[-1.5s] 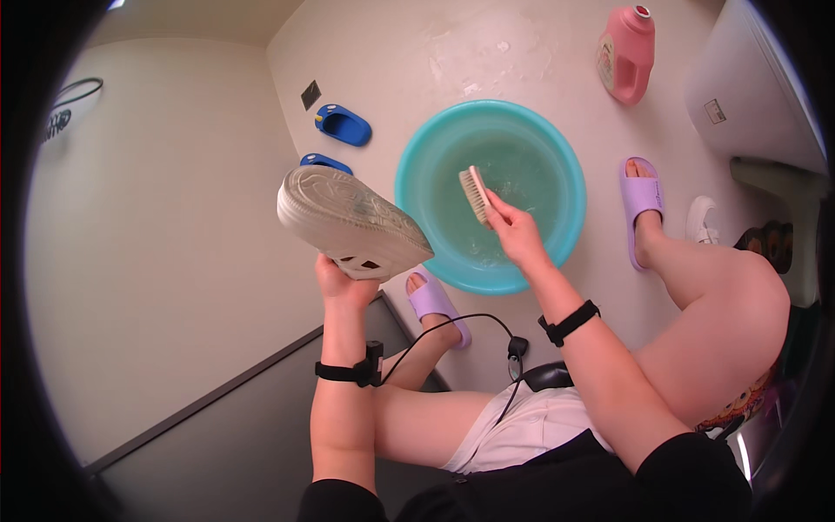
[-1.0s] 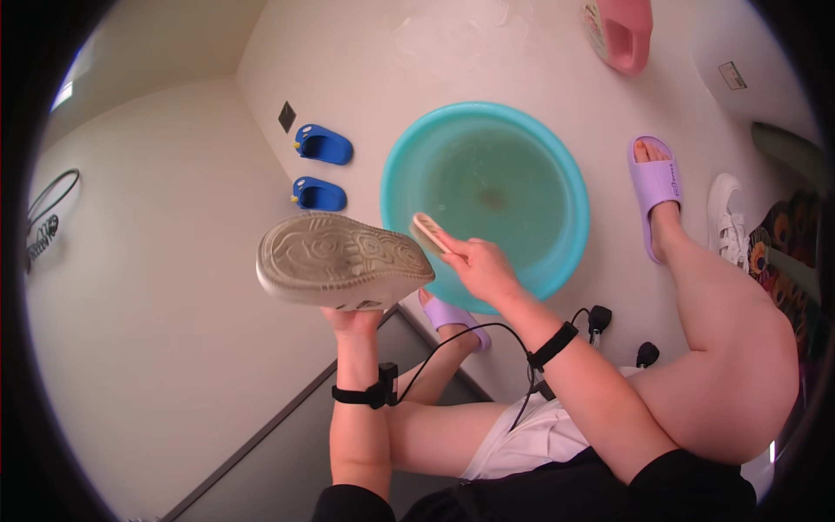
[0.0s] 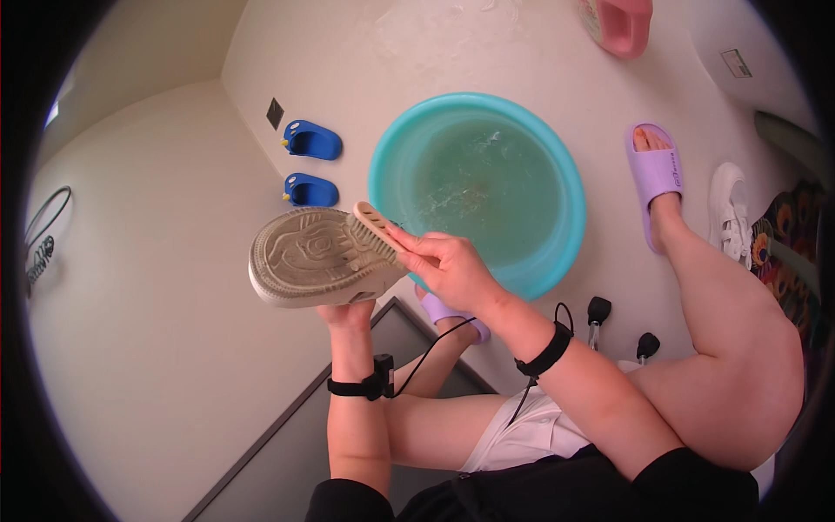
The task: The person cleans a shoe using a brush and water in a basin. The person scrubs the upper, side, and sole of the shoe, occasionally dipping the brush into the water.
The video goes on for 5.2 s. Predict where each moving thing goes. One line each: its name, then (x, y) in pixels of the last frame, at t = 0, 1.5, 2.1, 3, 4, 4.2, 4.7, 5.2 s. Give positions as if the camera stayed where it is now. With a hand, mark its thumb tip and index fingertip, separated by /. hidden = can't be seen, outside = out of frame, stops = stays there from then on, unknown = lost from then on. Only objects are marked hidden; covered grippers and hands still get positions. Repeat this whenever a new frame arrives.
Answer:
white sneaker: (326, 258) (347, 254) (332, 259) (353, 261) (326, 253) (323, 257) (334, 263) (326, 259)
long-handled scrub brush: (385, 235) (401, 227) (359, 237) (422, 228) (441, 223) (416, 230) (483, 220) (426, 227)
left hand: (313, 267)/(333, 233) (335, 257)/(358, 230) (326, 262)/(351, 233) (326, 272)/(348, 247) (302, 267)/(318, 235) (301, 265)/(320, 234) (311, 272)/(333, 241) (305, 270)/(322, 237)
right hand: (404, 255)/(393, 227) (415, 250)/(403, 225) (383, 264)/(366, 229) (433, 245)/(427, 226) (448, 240)/(446, 221) (431, 247)/(421, 225) (492, 231)/(492, 215) (437, 245)/(429, 221)

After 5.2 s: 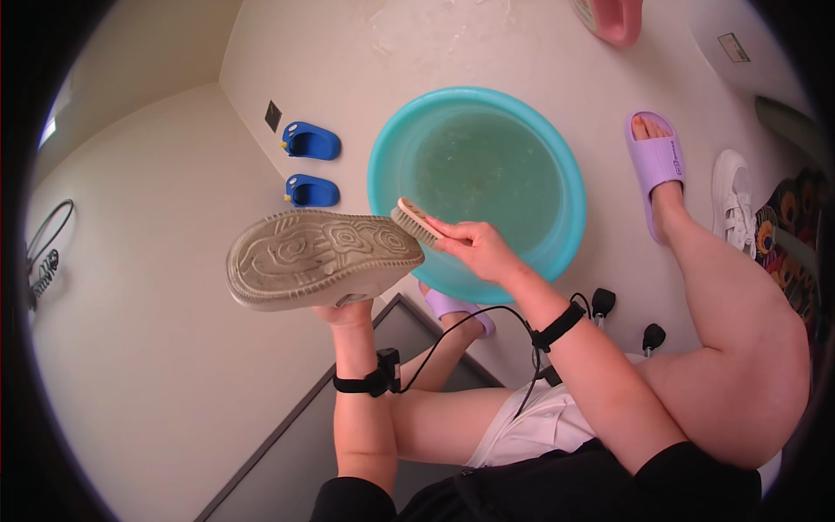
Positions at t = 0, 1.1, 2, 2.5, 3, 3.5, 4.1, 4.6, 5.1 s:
white sneaker: (324, 260) (322, 264) (324, 266) (314, 269) (320, 251) (319, 246) (314, 243) (333, 243) (322, 245)
long-handled scrub brush: (421, 224) (398, 224) (387, 222) (436, 234) (414, 224) (434, 229) (439, 233) (412, 222) (462, 221)
left hand: (304, 272)/(319, 238) (302, 278)/(318, 242) (298, 275)/(322, 237) (289, 288)/(307, 245) (300, 264)/(309, 241) (297, 258)/(300, 236) (292, 255)/(294, 236) (307, 257)/(310, 238) (297, 258)/(299, 240)
right hand: (433, 242)/(424, 218) (415, 246)/(408, 221) (405, 235)/(392, 209) (448, 243)/(441, 225) (435, 237)/(424, 215) (452, 249)/(438, 226) (456, 251)/(435, 233) (429, 239)/(417, 214) (470, 237)/(455, 214)

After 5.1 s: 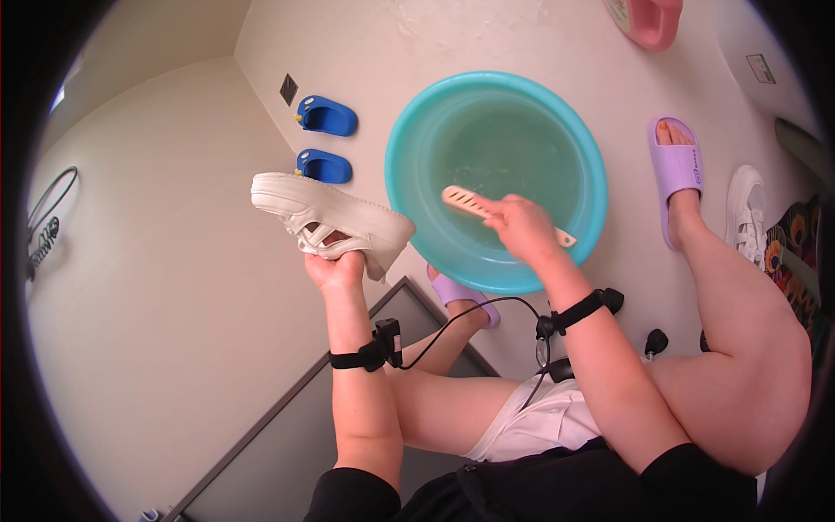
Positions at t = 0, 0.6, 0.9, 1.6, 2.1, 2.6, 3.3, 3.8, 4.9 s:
white sneaker: (334, 221) (373, 215) (343, 213) (305, 277) (374, 227) (304, 243) (370, 207) (359, 200) (355, 244)
long-handled scrub brush: (480, 207) (412, 170) (463, 205) (463, 201) (483, 202) (404, 287) (375, 311) (396, 261) (404, 250)
left hand: (307, 232)/(310, 214) (341, 224)/(355, 201) (318, 227)/(335, 200) (286, 304)/(285, 285) (335, 271)/(338, 257) (295, 273)/(293, 257) (347, 214)/(352, 204) (347, 232)/(349, 215) (338, 261)/(339, 243)
right hand: (487, 224)/(473, 199) (427, 197)/(419, 164) (474, 220)/(470, 200) (484, 224)/(475, 189) (447, 209)/(442, 168) (370, 297)/(362, 250) (345, 319)/(354, 258) (383, 281)/(394, 225) (390, 279)/(409, 218)

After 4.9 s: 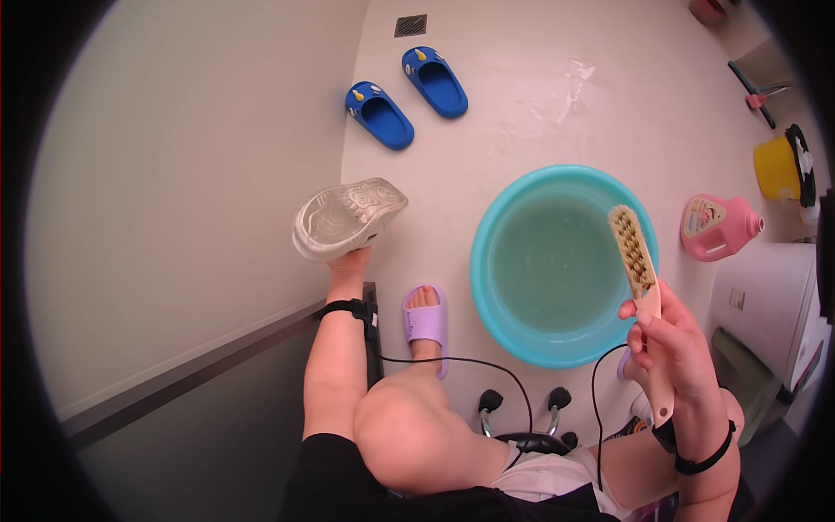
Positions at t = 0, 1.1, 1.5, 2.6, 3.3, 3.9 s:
white sneaker: (348, 218) (399, 217) stops
long-handled scrub brush: (646, 298) (618, 246) (582, 262) (572, 336) (576, 257) (559, 271)
left hand: (324, 222)/(337, 204) (357, 185)/(345, 180) (565, 465)/(547, 351) (578, 332)/(579, 332) (590, 248)/(586, 248) (560, 261)/(562, 264)
right hand: (642, 313)/(631, 273) (636, 302)/(624, 252) (584, 287)/(575, 265) unknown

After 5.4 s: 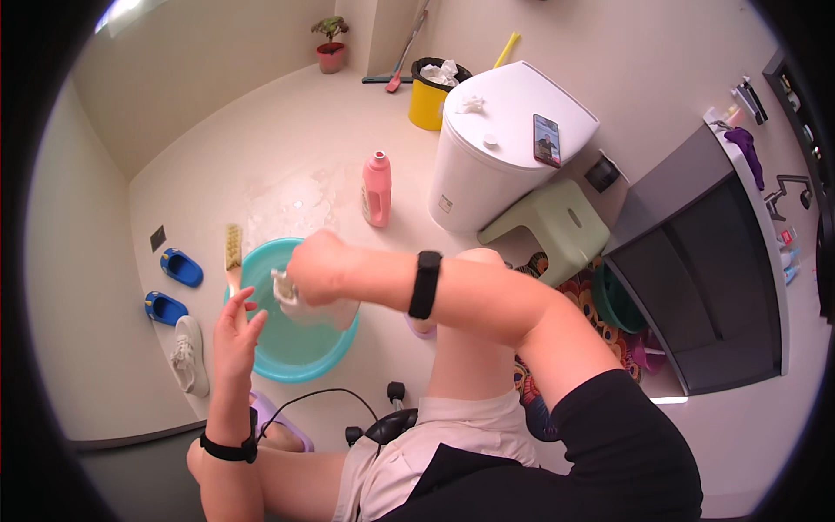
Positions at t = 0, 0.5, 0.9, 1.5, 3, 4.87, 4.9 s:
long-handled scrub brush: (234, 269) (284, 250) (253, 263) (306, 219) (264, 308) (269, 309) (274, 308)
white sneaker: (313, 303) (253, 318) (282, 328) (300, 337) (226, 340) (219, 331) (220, 331)
left hand: (263, 316)/(250, 290) (300, 320)/(289, 309) (285, 324)/(273, 313) (288, 331)/(283, 328) (187, 340)/(197, 321) (175, 338)/(188, 313) (175, 337)/(189, 312)
right hand: (315, 292)/(318, 283) (293, 317)/(290, 315) (270, 282)/(285, 280) (300, 236)/(301, 234) (280, 330)/(270, 313) (286, 328)/(278, 311) (289, 325)/(282, 308)

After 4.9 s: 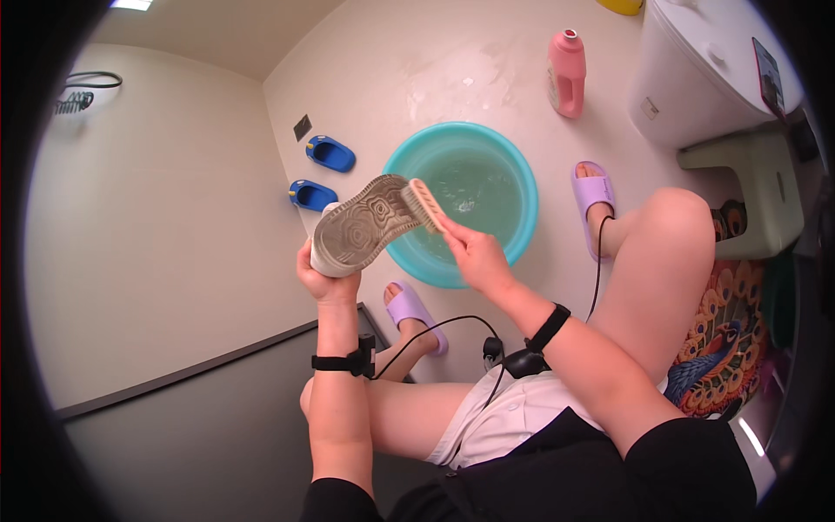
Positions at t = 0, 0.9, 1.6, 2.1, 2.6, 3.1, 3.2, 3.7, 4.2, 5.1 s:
long-handled scrub brush: (429, 211) (423, 214) (439, 200) (433, 207) (422, 205) (415, 208) (403, 216) (401, 221) (405, 215) (473, 231)
white sneaker: (365, 226) (367, 232) (378, 240) (367, 238) (372, 237) (378, 240) (375, 239) (366, 235) (366, 234) (430, 239)
left hand: (306, 245)/(323, 217) (305, 252)/(320, 224) (307, 260)/(326, 239) (291, 263)/(313, 239) (297, 260)/(322, 232) (311, 254)/(333, 230) (310, 253)/(331, 230) (297, 254)/(318, 226) (298, 254)/(321, 225) (413, 261)/(361, 228)
right hand: (446, 234)/(439, 212) (444, 244)/(436, 221) (454, 226)/(448, 207) (450, 236)/(446, 214) (440, 239)/(433, 216) (435, 241)/(425, 217) (423, 250)/(413, 222) (424, 253)/(414, 224) (424, 251)/(417, 223) (439, 232)/(466, 212)

